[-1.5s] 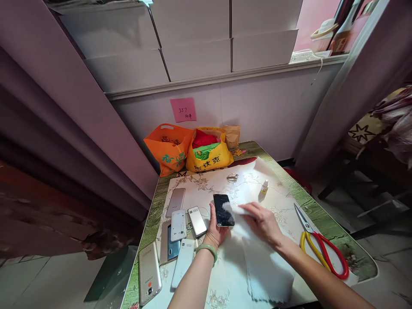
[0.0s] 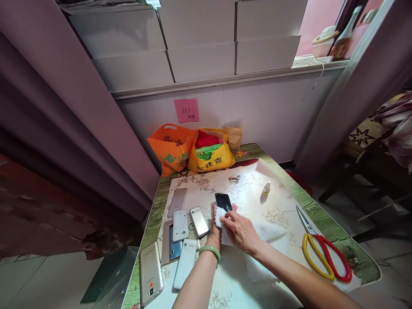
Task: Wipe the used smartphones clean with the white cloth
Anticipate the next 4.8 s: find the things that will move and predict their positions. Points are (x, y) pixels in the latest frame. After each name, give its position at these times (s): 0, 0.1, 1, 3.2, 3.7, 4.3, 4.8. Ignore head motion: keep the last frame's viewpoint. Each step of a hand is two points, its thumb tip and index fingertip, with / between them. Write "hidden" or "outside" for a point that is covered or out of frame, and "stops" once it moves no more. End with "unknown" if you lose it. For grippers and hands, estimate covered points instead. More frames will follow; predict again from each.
white smartphone with black screen: hidden hidden (226, 207) (225, 219) stops
white cloth: (261, 243) (262, 246) (261, 255) (254, 260) (252, 271) (258, 252) (261, 252)
right hand: (226, 225)/(221, 224) (225, 212)/(220, 211) (232, 216)/(224, 206) (235, 217)/(227, 200) (234, 236)/(223, 220) (228, 210)/(222, 203) (229, 241)/(223, 234)

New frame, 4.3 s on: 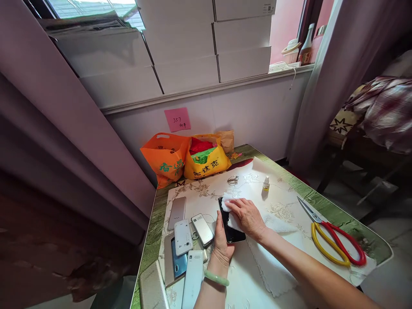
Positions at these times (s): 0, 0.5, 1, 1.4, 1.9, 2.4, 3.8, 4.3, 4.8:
white smartphone with black screen: (231, 221) (230, 218) (234, 218) (232, 211) (237, 215) stops
white cloth: (269, 249) (273, 248) (268, 249) (274, 256) (272, 249) (277, 254) (277, 250) (275, 250) (280, 251)
left hand: (221, 210)/(230, 206) (221, 209)/(235, 208) (225, 208)/(235, 205) (223, 205)/(234, 203) (230, 205)/(240, 203) (225, 206)/(238, 205) (228, 208)/(237, 207) (228, 207)/(238, 205) (225, 207)/(236, 204)
right hand: (232, 210)/(225, 205) (238, 243)/(230, 236) (234, 201)/(228, 197) (243, 232)/(235, 233) (242, 201)/(237, 196) (250, 236)/(237, 236) (242, 224)/(232, 214) (246, 209)/(239, 204) (252, 227)/(238, 228)

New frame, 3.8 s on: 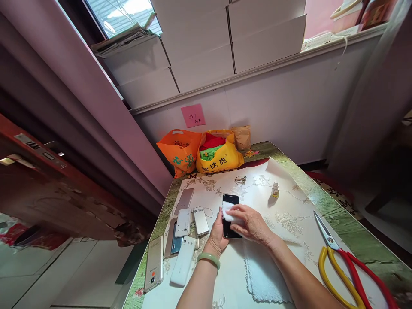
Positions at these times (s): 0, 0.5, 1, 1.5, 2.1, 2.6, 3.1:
white cloth: (263, 262) (263, 261) (266, 263) (262, 259) (264, 261) (258, 261) (261, 271)
right hand: (233, 225)/(225, 214) (242, 212)/(236, 205) (242, 231)/(229, 229) (239, 208)/(235, 202) (238, 218)/(235, 210) (228, 211)/(224, 205) (226, 225)/(222, 218)

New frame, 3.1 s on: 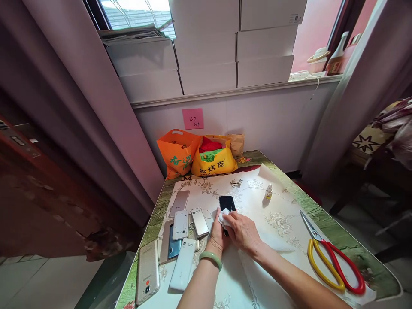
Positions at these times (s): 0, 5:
white cloth: (264, 264) (258, 249)
right hand: (228, 223)/(223, 217) (238, 210)/(235, 203)

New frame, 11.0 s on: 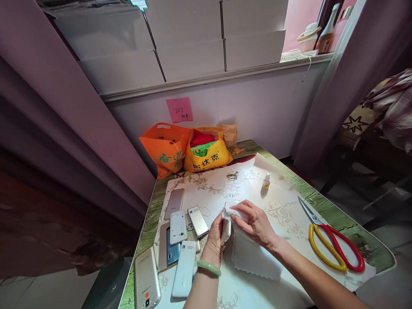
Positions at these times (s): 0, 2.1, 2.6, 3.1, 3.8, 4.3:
white smartphone with black screen: (226, 225) (227, 209) (226, 202) (230, 219) (228, 219) (220, 205)
white cloth: (254, 250) (262, 246) (258, 226) (256, 220) (256, 237) (253, 226)
left hand: (226, 210)/(232, 212) (227, 202)/(229, 202) (226, 194)/(230, 197) (229, 202)/(233, 203) (227, 199)/(230, 201) (213, 198)/(221, 195)
right hand: (234, 215)/(230, 211) (245, 211)/(238, 200) (255, 184)/(252, 179) (239, 187)/(235, 181) (242, 212)/(236, 205) (258, 176)/(253, 177)

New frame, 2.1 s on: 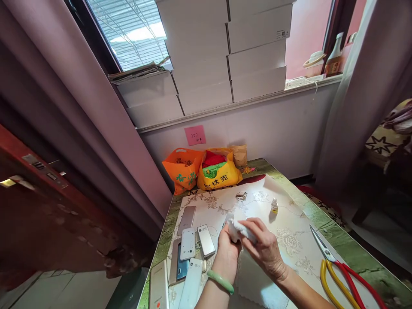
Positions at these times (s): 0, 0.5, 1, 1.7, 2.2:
white smartphone with black screen: (232, 230) (231, 223) (234, 240) (231, 240) (225, 225)
white cloth: (257, 270) (256, 251) (254, 244) (251, 261) (254, 250)
left hand: (232, 223)/(234, 223) (231, 215)/(234, 218) (234, 223)/(237, 224) (231, 220)/(235, 222) (219, 218)/(227, 215)
right hand: (245, 235)/(238, 224) (255, 209)/(254, 204) (240, 211)/(238, 205) (241, 235)/(236, 228) (259, 202)/(258, 200)

